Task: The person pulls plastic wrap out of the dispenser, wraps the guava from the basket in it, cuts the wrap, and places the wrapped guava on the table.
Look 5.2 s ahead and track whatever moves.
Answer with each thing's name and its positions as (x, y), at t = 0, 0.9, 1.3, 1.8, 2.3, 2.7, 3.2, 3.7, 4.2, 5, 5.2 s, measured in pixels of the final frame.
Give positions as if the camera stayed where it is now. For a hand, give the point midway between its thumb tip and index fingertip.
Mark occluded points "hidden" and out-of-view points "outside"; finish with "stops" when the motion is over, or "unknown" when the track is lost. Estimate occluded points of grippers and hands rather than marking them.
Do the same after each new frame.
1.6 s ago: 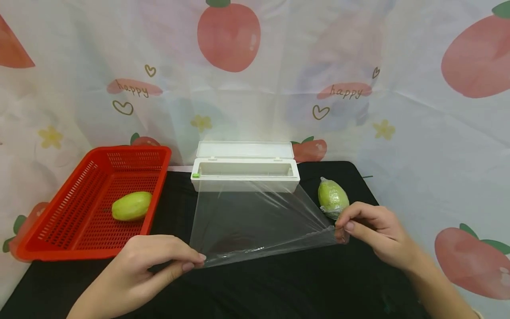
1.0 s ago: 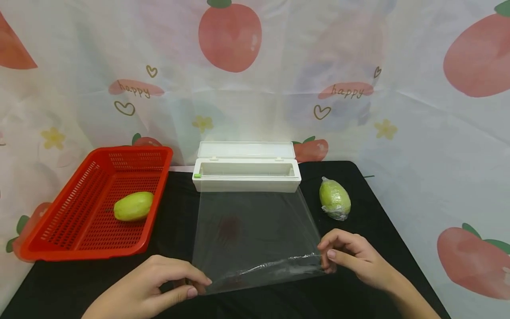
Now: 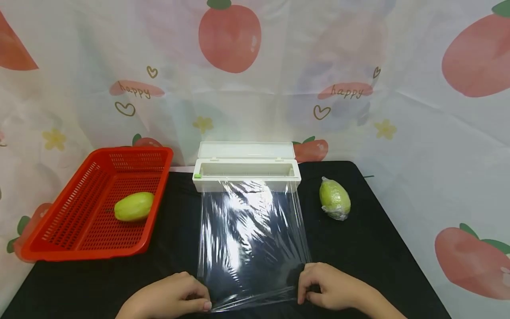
green guava: (134, 206) (134, 206) (134, 206) (134, 206) (134, 206) (134, 206) (134, 206) (134, 206) (131, 205) (121, 200) (120, 192)
left hand: (219, 307) (227, 196) (225, 192) (226, 193) (225, 193) (195, 189) (153, 191) (140, 199) (143, 203) (135, 198) (131, 192)
right hand: (311, 298) (297, 200) (292, 193) (292, 196) (277, 196) (243, 192) (198, 193) (159, 199) (148, 207) (147, 204) (145, 198)

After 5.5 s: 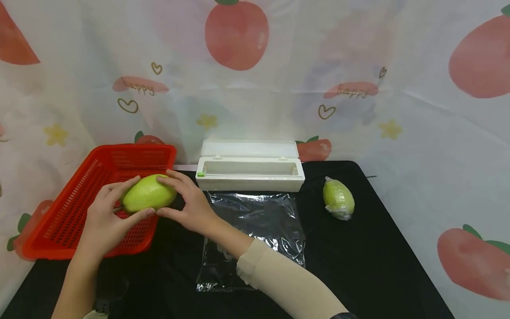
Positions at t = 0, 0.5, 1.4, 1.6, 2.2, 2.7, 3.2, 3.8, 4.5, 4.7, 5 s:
green guava: (150, 194) (189, 200) (235, 212) (242, 215) (254, 225) (255, 226) (255, 221) stops
clear plastic wrap sheet: (252, 239) (252, 239) (252, 239) (252, 239) (252, 239) (252, 239) (252, 239) (252, 239) (255, 232) (255, 221) (255, 218)
left hand: (156, 195) (195, 199) (241, 213) (248, 216) (257, 224) (259, 225) (249, 223) (234, 284) (226, 267) (227, 245) (229, 219)
right hand: (168, 195) (207, 201) (251, 213) (256, 217) (267, 226) (270, 227) (277, 226) (295, 276) (305, 267) (307, 244) (305, 219)

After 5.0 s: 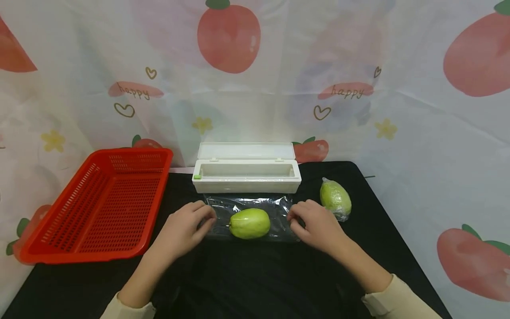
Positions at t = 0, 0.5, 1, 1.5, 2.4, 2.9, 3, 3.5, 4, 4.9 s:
green guava: (249, 223) (249, 223) (250, 222) (250, 217) (248, 220) (251, 218) (251, 218) (251, 214) (250, 210) (248, 199)
clear plastic wrap sheet: (249, 220) (252, 220) (253, 219) (251, 215) (249, 213) (249, 211) (249, 211) (249, 208) (249, 206) (248, 198)
left hand: (224, 221) (242, 211) (266, 226) (261, 220) (254, 220) (263, 219) (263, 220) (261, 215) (262, 211) (255, 202)
right hand: (301, 221) (291, 208) (291, 208) (281, 210) (262, 219) (262, 217) (261, 216) (264, 209) (266, 210) (260, 199)

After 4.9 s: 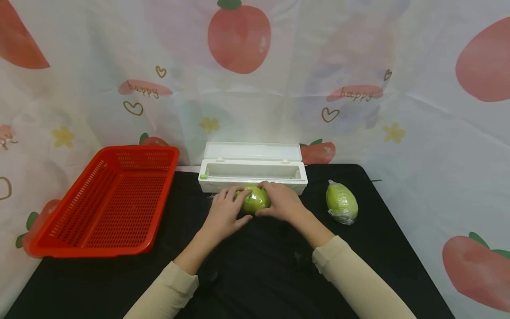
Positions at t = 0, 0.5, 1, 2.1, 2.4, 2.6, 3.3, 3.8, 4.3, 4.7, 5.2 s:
left hand: (261, 203) (262, 198) (266, 194) (261, 193) (239, 198) (240, 192) (245, 189) (245, 189) (243, 187) (243, 187) (224, 196)
right hand: (265, 200) (266, 197) (284, 204) (270, 190) (271, 190) (273, 190) (273, 191) (271, 190) (271, 189) (271, 190) (278, 188)

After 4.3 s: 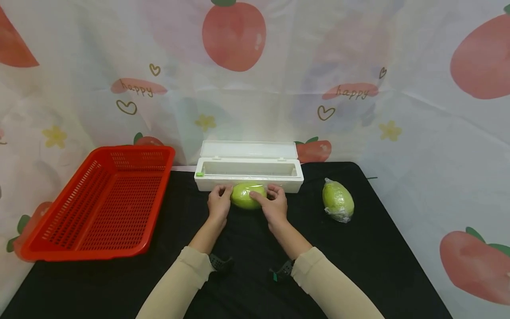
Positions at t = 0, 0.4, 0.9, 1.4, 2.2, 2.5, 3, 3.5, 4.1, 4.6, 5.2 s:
small green slide cutter: (199, 175) (199, 175) (199, 175) (199, 175) (199, 175) (203, 174) (207, 174) (219, 175) (263, 177) (300, 178) (300, 177)
left hand: (240, 186) (240, 186) (221, 195) (215, 175) (212, 176) (213, 175) (213, 175) (214, 175) (213, 176) (209, 178) (252, 185)
right hand: (269, 188) (268, 189) (275, 187) (234, 172) (211, 174) (217, 174) (220, 175) (229, 172) (291, 176) (307, 177) (293, 181)

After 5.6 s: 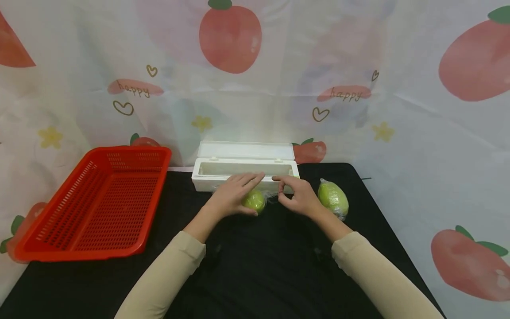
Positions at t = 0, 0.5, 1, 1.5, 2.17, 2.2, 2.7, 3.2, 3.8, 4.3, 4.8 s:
left hand: (270, 194) (267, 200) (266, 198) (264, 195) (265, 198) (265, 198) (265, 199) (265, 199) (263, 198) (257, 196) (241, 183)
right hand: (290, 192) (287, 205) (282, 208) (267, 218) (262, 233) (263, 233) (275, 200) (266, 212) (258, 215) (266, 197) (260, 206)

